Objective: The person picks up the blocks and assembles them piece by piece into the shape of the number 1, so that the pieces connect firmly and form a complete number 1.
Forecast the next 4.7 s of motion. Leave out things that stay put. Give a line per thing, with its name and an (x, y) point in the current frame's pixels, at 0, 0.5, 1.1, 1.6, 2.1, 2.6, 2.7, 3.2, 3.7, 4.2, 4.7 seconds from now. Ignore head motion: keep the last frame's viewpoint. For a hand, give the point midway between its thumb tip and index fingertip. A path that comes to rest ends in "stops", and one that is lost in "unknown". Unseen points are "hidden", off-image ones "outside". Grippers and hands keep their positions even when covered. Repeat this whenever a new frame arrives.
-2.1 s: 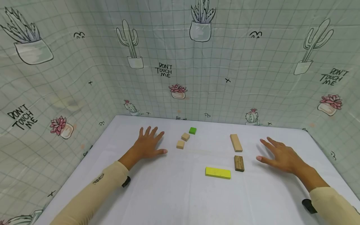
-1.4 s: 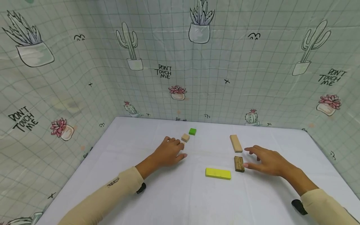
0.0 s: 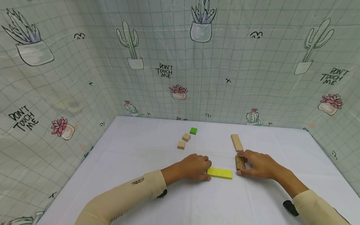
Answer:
yellow rectangular block: (219, 173) (218, 173) (214, 174) (212, 174) stops
dark brown wooden block: (240, 163) (240, 163) (239, 164) (238, 164) (238, 163) (237, 163) (237, 164) (235, 164) (234, 165) (233, 164) (231, 164)
left hand: (210, 172) (208, 171) (205, 172) (203, 173) stops

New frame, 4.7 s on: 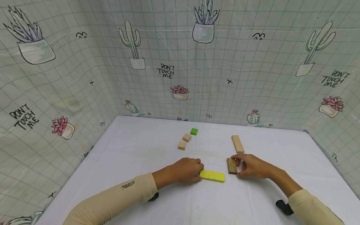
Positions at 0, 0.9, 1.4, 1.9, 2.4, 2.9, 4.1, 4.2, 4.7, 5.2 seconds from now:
dark brown wooden block: (232, 166) (230, 165) (228, 165) (226, 166) (226, 166) (224, 166) (222, 165) stops
right hand: (233, 166) (232, 165) (230, 166) (228, 166) (227, 166) (226, 166) (224, 166) (224, 166) (223, 165) (221, 165)

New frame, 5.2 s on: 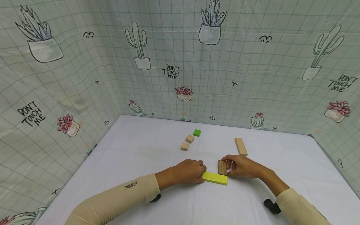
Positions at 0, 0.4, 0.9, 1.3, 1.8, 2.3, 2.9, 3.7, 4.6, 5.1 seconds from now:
right hand: (224, 167) (224, 166) (223, 166) (220, 166) (219, 166) (218, 165) (218, 166) (221, 163) (229, 157) (232, 153)

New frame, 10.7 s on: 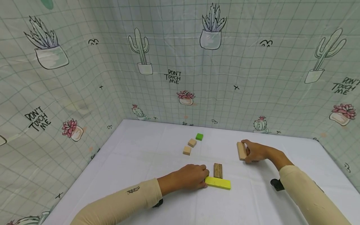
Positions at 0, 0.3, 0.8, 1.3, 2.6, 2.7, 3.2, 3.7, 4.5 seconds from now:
long light wooden block: (242, 151) (241, 151) (241, 152) (240, 154) (237, 155) (236, 155) (234, 155) (233, 155) (229, 156)
right hand: (243, 151) (242, 152) (242, 153) (241, 154) (238, 156) (238, 156) (236, 156) (234, 156) (230, 156)

